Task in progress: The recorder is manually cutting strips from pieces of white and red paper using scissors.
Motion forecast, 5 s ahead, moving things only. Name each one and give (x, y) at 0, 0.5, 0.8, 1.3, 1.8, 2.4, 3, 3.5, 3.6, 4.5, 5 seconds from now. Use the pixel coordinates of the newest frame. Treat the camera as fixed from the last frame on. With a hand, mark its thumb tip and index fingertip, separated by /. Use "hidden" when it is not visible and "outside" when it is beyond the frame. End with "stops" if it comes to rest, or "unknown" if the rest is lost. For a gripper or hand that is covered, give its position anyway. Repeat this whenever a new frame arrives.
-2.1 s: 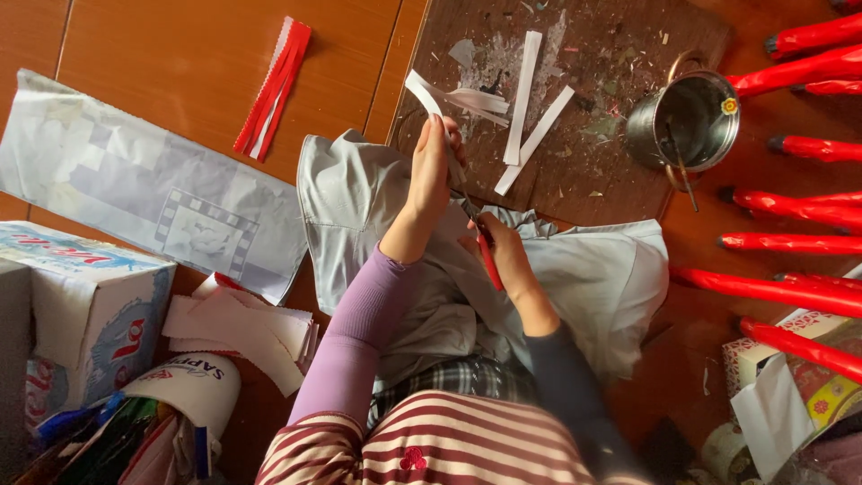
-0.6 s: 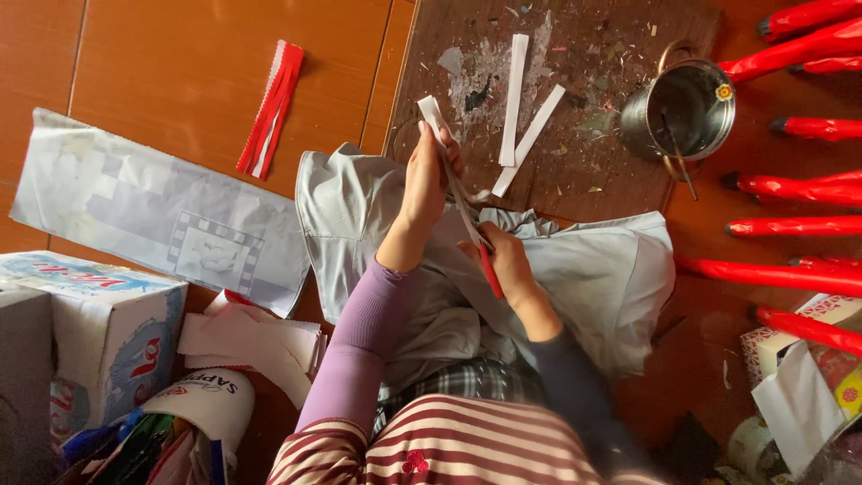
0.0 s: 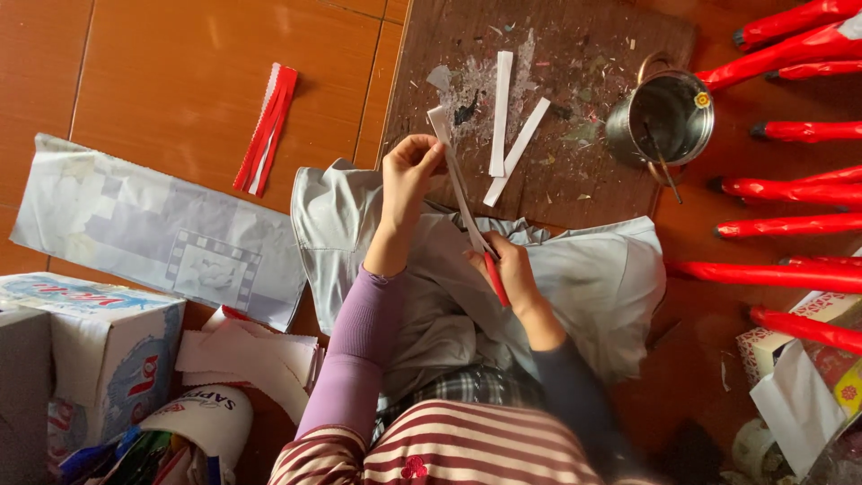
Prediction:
red-handled scissors: (482, 248) (486, 241) (485, 238) (490, 234) (538, 237) (563, 174) (555, 186) (530, 200) (529, 200) (533, 208) (492, 270)
white paper strip: (454, 172) (477, 181) (472, 183) (487, 195) (485, 154) (510, 198) (303, 96) (286, 138) stops
white paper strip: (501, 113) (501, 113) (501, 113) (501, 113) (501, 113) (501, 113) (501, 113) (501, 113) (501, 113) (497, 138) (449, 198)
left hand: (441, 145)/(442, 147) (466, 166)/(469, 171) (462, 159)/(466, 163) (478, 174)/(480, 180) (435, 154)/(435, 153) (489, 210)/(491, 203) (300, 116)/(295, 117) (431, 96)/(422, 86) (466, 91)/(452, 82) (488, 117)/(486, 115) (438, 158)/(447, 163)
right hand: (468, 253)/(480, 248) (468, 240)/(481, 236) (468, 243)/(478, 234) (475, 234)/(486, 228) (541, 229)/(528, 239) (532, 194)/(547, 175) (538, 194)/(542, 186) (514, 208)/(518, 202) (514, 206)/(517, 201) (524, 226)/(518, 216) (504, 296)/(476, 277)

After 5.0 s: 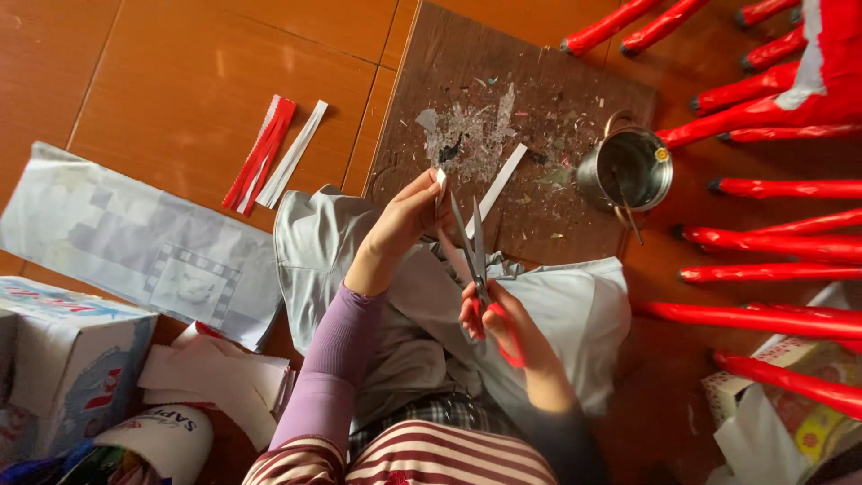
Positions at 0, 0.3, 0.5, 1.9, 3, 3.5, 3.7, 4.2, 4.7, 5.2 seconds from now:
red-handled scissors: (482, 290) (467, 289) (468, 288) (481, 278) (505, 269) (605, 218) (607, 209) (473, 278) (447, 269) (438, 266)
white paper strip: (444, 222) (431, 212) (428, 214) (438, 246) (475, 245) (523, 239) (525, 236) (372, 149) (394, 175) (395, 175)
left hand: (436, 186)/(444, 191) (436, 197)/(442, 196) (436, 198)/(441, 197) (461, 230)/(470, 229) (472, 248)/(476, 259) (473, 260)/(471, 260) (474, 256)/(473, 255) (385, 169)/(400, 166) (395, 168)/(411, 169) (390, 168)/(409, 171)
right hand: (493, 313)/(466, 297) (477, 313)/(455, 297) (476, 312)/(456, 295) (492, 301)/(465, 292) (514, 299)/(490, 279) (553, 243)/(572, 223) (563, 234)/(583, 217) (485, 273)/(469, 279) (445, 286)/(442, 274) (423, 277)/(431, 267)

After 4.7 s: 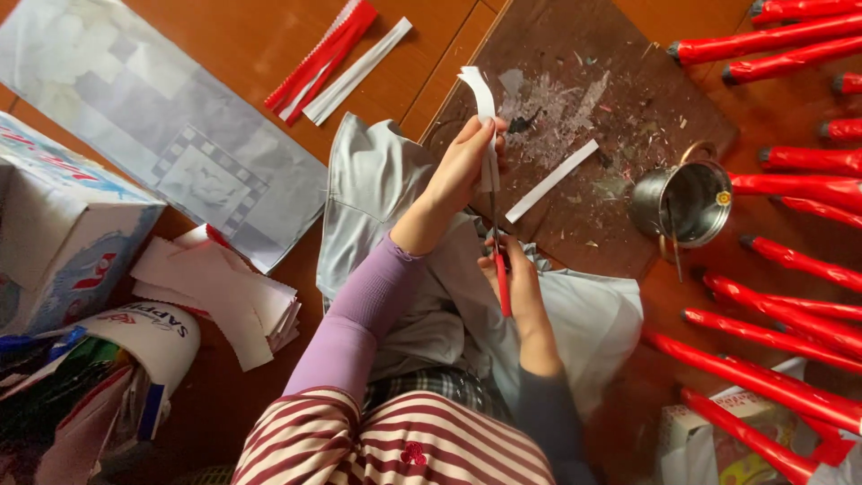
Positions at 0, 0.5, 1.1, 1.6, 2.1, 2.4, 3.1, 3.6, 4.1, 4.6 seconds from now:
red-handled scissors: (497, 242) (495, 239) (490, 254) (489, 262) (492, 259) (494, 250) (519, 239) (528, 235) (583, 209) (563, 209)
white paper strip: (486, 128) (487, 129) (482, 155) (477, 174) (488, 194) (494, 210) (524, 207) (529, 215) (578, 176) (584, 129)
left hand: (489, 121)/(504, 128) (484, 119)/(502, 129) (474, 111)/(492, 126) (476, 113)/(490, 128) (491, 122)/(502, 137) (501, 127)/(516, 141) (535, 171)/(530, 176) (542, 200)/(536, 199) (538, 202)/(534, 213) (532, 173)/(532, 189)
right hand: (488, 258)/(489, 246) (477, 245)/(486, 238) (476, 258)/(480, 255) (471, 263)/(486, 263) (473, 264)/(486, 253) (478, 254)/(492, 250) (502, 237)/(512, 231) (513, 232)/(518, 225) (564, 211)/(561, 210) (560, 218)/(548, 207)

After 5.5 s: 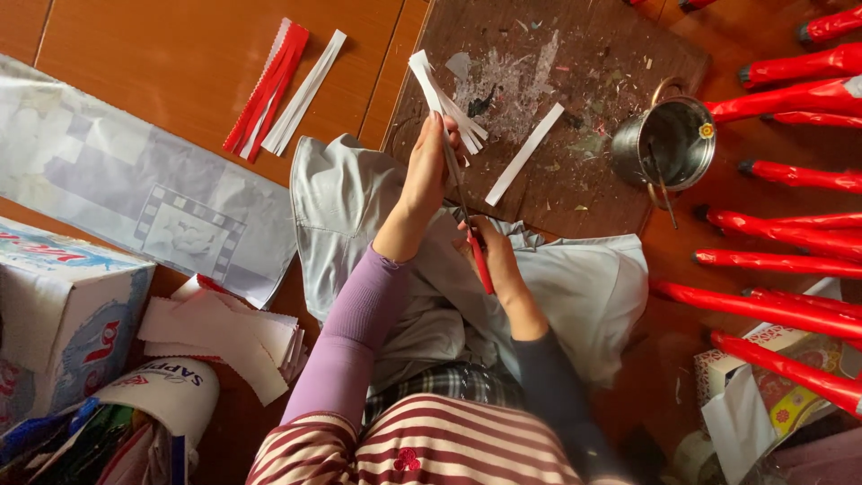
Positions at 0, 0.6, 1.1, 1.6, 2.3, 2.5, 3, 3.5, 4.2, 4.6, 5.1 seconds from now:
red-handled scissors: (467, 222) (465, 220) (466, 226) (467, 233) (471, 233) (471, 237) (482, 240) (486, 235) (494, 222) (494, 224) (573, 218)
white paper strip: (440, 104) (435, 105) (437, 105) (434, 113) (459, 147) (463, 151) (472, 163) (489, 177) (499, 186) (497, 190) (466, 165)
left hand: (435, 116)/(453, 127) (433, 117)/(451, 128) (429, 110)/(445, 124) (432, 111)/(445, 123) (436, 118)/(459, 138) (435, 117)/(467, 139) (460, 128)/(460, 130) (476, 150)/(475, 154) (490, 158)/(489, 162) stops
right hand: (455, 241)/(464, 228) (452, 241)/(464, 227) (454, 248)/(468, 236) (459, 249)/(467, 239) (458, 243)/(469, 235) (466, 243)/(467, 240) (464, 247)/(475, 238) (467, 239)/(477, 227) (476, 227)/(486, 211) (477, 228)/(485, 220) (548, 222)/(555, 215)

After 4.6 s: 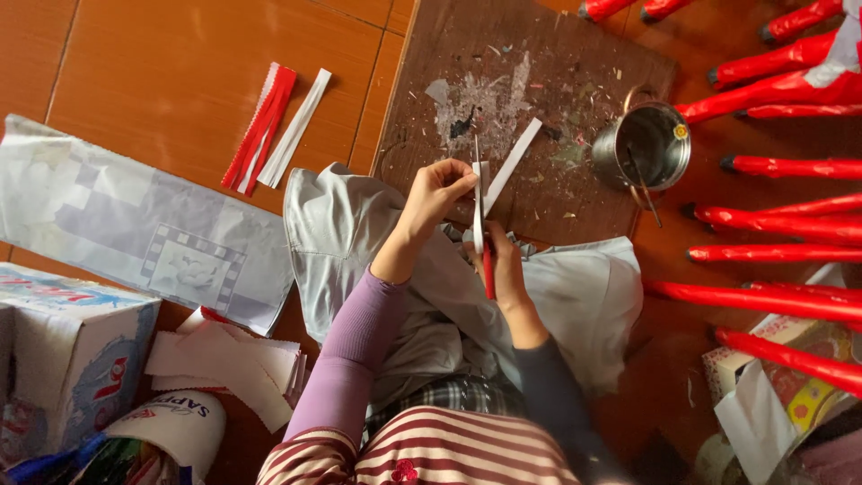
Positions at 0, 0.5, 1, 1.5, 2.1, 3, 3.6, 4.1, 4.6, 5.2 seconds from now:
red-handled scissors: (483, 236) (561, 224) (600, 167) (539, 202) (526, 218) (518, 221) (502, 251) (490, 264) (490, 265) (499, 261)
white paper strip: (480, 202) (449, 181) (512, 179) (291, 92) (277, 117) stops
white paper strip: (510, 164) (510, 164) (510, 164) (510, 164) (510, 164) (508, 156) (490, 167) (451, 188) (452, 195) (475, 213)
left hand: (473, 175)/(473, 177) (470, 178)/(471, 176) (456, 190)/(466, 176) (274, 121)/(276, 114) (287, 115)/(277, 106) (514, 130)/(505, 118) (475, 165)/(469, 150) (463, 175)/(458, 155) (465, 174)/(460, 156) (472, 185)/(476, 195)
right hand: (467, 242)/(475, 233) (537, 230)/(544, 222) (559, 176)/(575, 165) (524, 208)/(525, 202) (513, 219)/(514, 214) (505, 224)/(505, 220) (498, 271)/(489, 259) (488, 282)/(475, 272) (492, 281)/(476, 274) (516, 281)/(480, 274)

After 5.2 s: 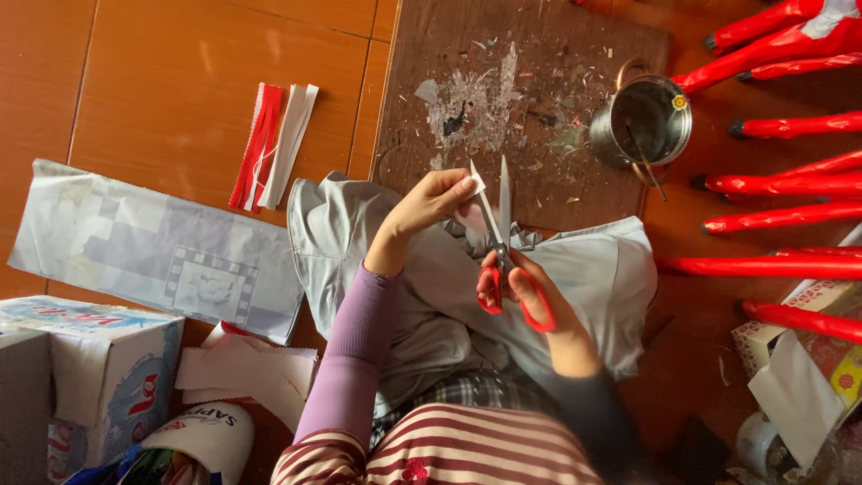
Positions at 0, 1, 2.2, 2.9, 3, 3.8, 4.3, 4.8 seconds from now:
red-handled scissors: (502, 252) (606, 150) (450, 228) (457, 245) (457, 241) (457, 254) (462, 241) (476, 226)
white paper strip: (471, 209) (531, 186) (393, 143) (397, 156) (405, 160) (414, 198) (429, 190) (461, 215)
left hand: (470, 181)/(477, 190) (487, 219)/(489, 230) (394, 138)/(411, 137) (391, 138)/(408, 143) (396, 141)/(412, 146) (388, 138)/(407, 143) (405, 142)/(422, 143) (452, 160)/(451, 165)
right hand: (519, 269)/(486, 266) (559, 173)/(577, 155) (442, 251)/(452, 243) (450, 261)/(454, 250) (449, 258)/(454, 245) (444, 261)/(453, 251) (446, 246)/(455, 242) (456, 230)/(467, 216)

